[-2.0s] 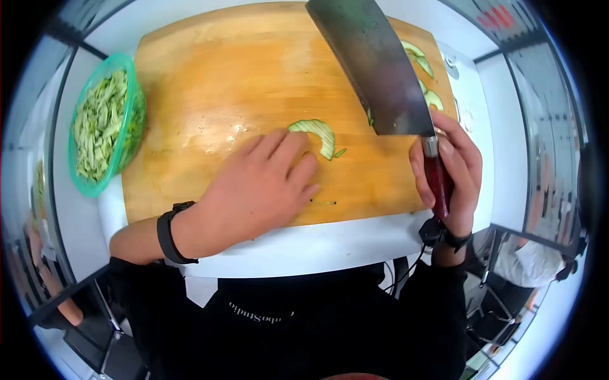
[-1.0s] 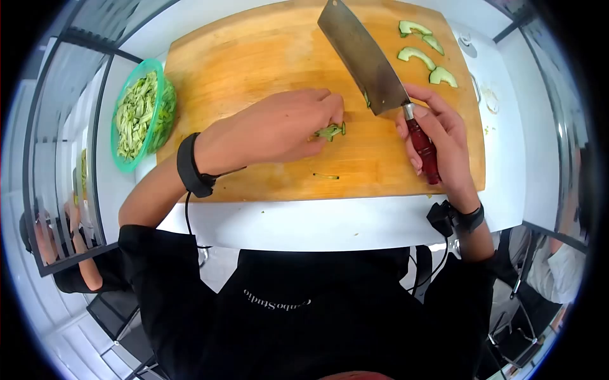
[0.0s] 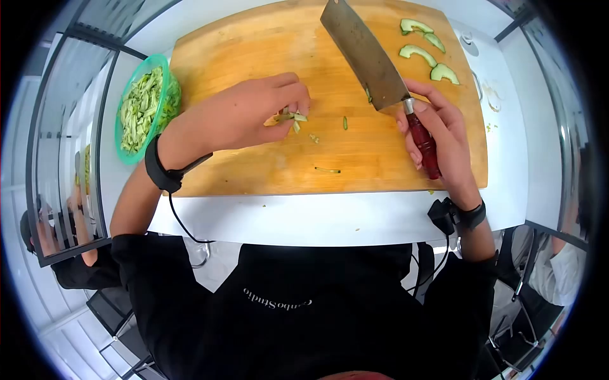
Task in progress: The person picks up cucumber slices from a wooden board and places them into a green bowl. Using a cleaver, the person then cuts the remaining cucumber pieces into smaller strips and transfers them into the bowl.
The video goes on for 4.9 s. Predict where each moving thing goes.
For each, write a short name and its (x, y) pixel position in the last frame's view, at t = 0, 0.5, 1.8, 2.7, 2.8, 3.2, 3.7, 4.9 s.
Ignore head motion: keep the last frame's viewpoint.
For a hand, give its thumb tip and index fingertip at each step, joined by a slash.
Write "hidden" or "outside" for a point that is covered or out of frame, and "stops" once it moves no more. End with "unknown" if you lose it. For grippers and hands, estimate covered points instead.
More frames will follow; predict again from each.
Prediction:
cleaver with red handle: (379, 74) (378, 74) (380, 77) (382, 75) (382, 75) (381, 75) (382, 78) (392, 74)
small green cucumber sliver: (345, 123) (345, 123) (345, 123) (345, 123) (345, 123) (342, 138) (338, 157) hidden
left hand: (284, 123)/(297, 111) (278, 131)/(298, 117) (118, 119)/(112, 107) (315, 123)/(321, 116) (322, 125)/(331, 116) (328, 129)/(338, 121) (329, 163)/(336, 151) (226, 123)/(230, 108)
right hand: (418, 104)/(397, 87) (419, 103)/(398, 86) (420, 102)/(400, 85) (421, 104)/(400, 84) (421, 103)/(401, 85) (421, 104)/(401, 86) (421, 104)/(402, 86) (436, 102)/(413, 79)

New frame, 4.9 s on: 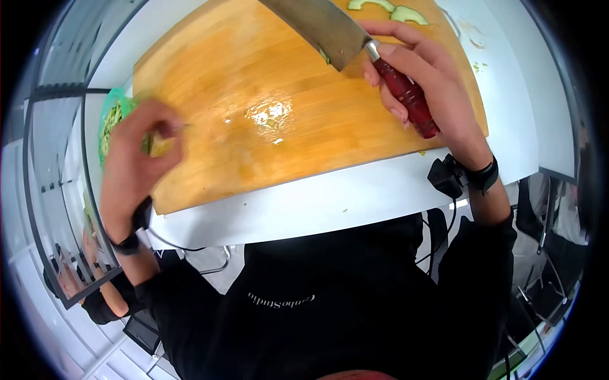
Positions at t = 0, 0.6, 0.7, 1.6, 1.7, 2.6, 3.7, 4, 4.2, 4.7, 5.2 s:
cleaver with red handle: (338, 30) (462, 10) (460, 11) (451, 3) (449, 4) (375, 35) (357, 72) (357, 72) (357, 72) (349, 66) (364, 63)
thick curved cucumber piece: (409, 14) (409, 14) (409, 14) (414, 22) (399, 13) (313, 84) (322, 126) (316, 121) (319, 122) (316, 119) (309, 119)
left hand: (174, 139)/(171, 124) (107, 126)/(104, 119) (141, 92)/(138, 84) (412, 26)/(406, 10) (397, 22)/(389, 7) (296, 103)/(316, 66) (308, 182)/(316, 138) (300, 181)/(314, 137) (300, 181)/(317, 135) (298, 179)/(308, 136) (286, 177)/(300, 144)
right hand: (386, 45)/(355, 28) (493, 25)/(471, 4) (492, 24)/(471, 5) (483, 30)/(466, 11) (484, 30)/(466, 11) (428, 81)/(405, 55) (315, 277)/(291, 264) (329, 276)/(308, 255) (313, 243)/(294, 210) (380, 115)/(389, 88) (407, 119)/(398, 128)

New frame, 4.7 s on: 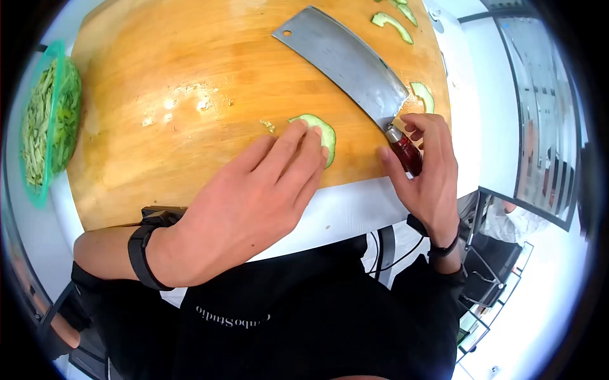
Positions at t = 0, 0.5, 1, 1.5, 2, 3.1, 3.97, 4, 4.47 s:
cleaver with red handle: (360, 81) (387, 88) (367, 108) (376, 94) (364, 95) (354, 96) (353, 96) (355, 94) (339, 104)
left hand: (286, 198)/(312, 152) (277, 196)/(299, 159) (282, 201)/(302, 161) (284, 202)/(308, 162) stops
right hand: (388, 142)/(408, 122) (428, 160)/(409, 163) (418, 191)/(397, 180) (435, 194)/(403, 181) (426, 183)/(398, 174) (422, 186)/(390, 178) (421, 181)/(390, 174) (423, 182)/(391, 174) (411, 180)/(381, 177)

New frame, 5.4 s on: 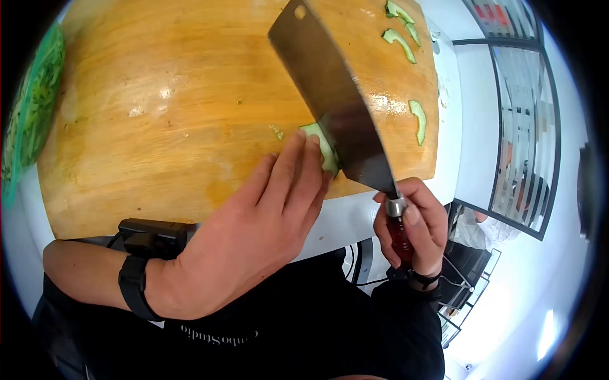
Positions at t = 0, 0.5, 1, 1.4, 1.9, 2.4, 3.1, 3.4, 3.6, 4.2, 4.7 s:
cleaver with red handle: (343, 119) (351, 117) (338, 122) (350, 120) (336, 127) (338, 126) (335, 127) (330, 129) (335, 125) (341, 124) (384, 129)
left hand: (290, 214)/(312, 172) (288, 215)/(308, 174) (286, 215)/(301, 172) (286, 213)/(303, 168) (284, 213)/(300, 168) (286, 214)/(301, 169) (285, 215)/(301, 167) (286, 215)/(300, 167) (286, 214)/(301, 168) (283, 215)/(299, 171) (279, 211)/(303, 173)
right hand: (413, 208)/(382, 199) (417, 212)/(384, 201) (411, 211)/(379, 201) (415, 217)/(384, 207) (410, 219)/(379, 207) (411, 220)/(379, 209) (405, 220)/(377, 208) (404, 221)/(375, 208) (405, 219)/(375, 208) (415, 218)/(381, 206) (427, 186)/(394, 188)

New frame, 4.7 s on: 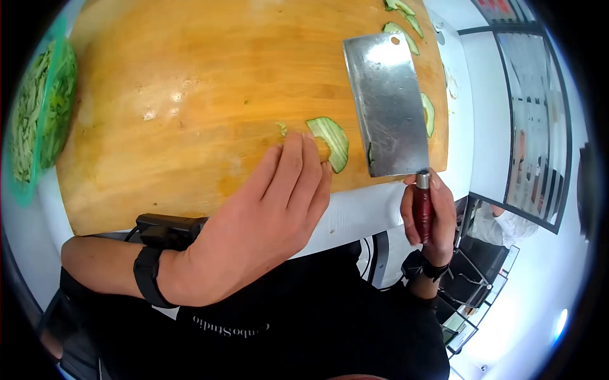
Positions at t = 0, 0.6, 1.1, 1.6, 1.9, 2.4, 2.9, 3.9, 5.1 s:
cleaver with red handle: (392, 122) (343, 143) (334, 162) (377, 79) (394, 72) (396, 72) (480, 72) (472, 77) (470, 71)
thick curved cucumber piece: (334, 139) (327, 143) (301, 169) (126, 84) hidden hidden hidden hidden hidden
curved cucumber slice: (429, 113) (429, 113) (429, 113) (429, 113) (429, 113) (429, 113) (429, 113) (407, 48) (366, 121)
curved cucumber slice: (403, 33) (403, 33) (403, 33) (403, 33) (403, 33) (403, 33) (403, 33) (403, 33) (403, 54)
left hand: (290, 203)/(312, 166) (282, 199)/(310, 165) (278, 188)/(333, 165) (119, 61)/(145, 47) unknown
right hand: (437, 177)/(405, 180) (399, 191)/(369, 207) (408, 167)/(391, 205) (431, 111)/(415, 127) (440, 107)/(424, 118) (444, 107)/(425, 119) (491, 97)/(470, 85) (483, 99)/(464, 86) (482, 98)/(461, 88)

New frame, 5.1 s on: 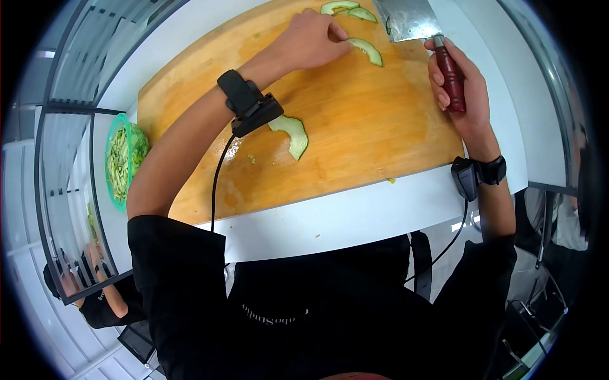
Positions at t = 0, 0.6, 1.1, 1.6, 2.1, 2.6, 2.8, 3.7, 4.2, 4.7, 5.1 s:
curved cucumber slice: (365, 48) (291, 10) (286, 101) stops
curved cucumber slice: (338, 6) (338, 6) (338, 6) (346, 6) (343, 10) (289, 55) (290, 58) (290, 58) (290, 58) (290, 58) hidden
small dark cucumber chunk: hidden hidden hidden hidden hidden (329, 18) (329, 18) (327, 16) (350, 87) stops
narrow cucumber wedge: (362, 14) (362, 14) (362, 14) (362, 14) (362, 14) (362, 14) (362, 14) (362, 14) (362, 14) (370, 21) (354, 58)
left hand: (349, 48)/(337, 38) (275, 7)/outside (299, 104)/(297, 79) (338, 6)/(331, 5) (333, 7)/(329, 1) (288, 62)/(287, 46) (303, 29)/(303, 14) (334, 28)/(336, 18) (355, 27)/(348, 18) (363, 21)/(357, 12) (346, 61)/(336, 53)

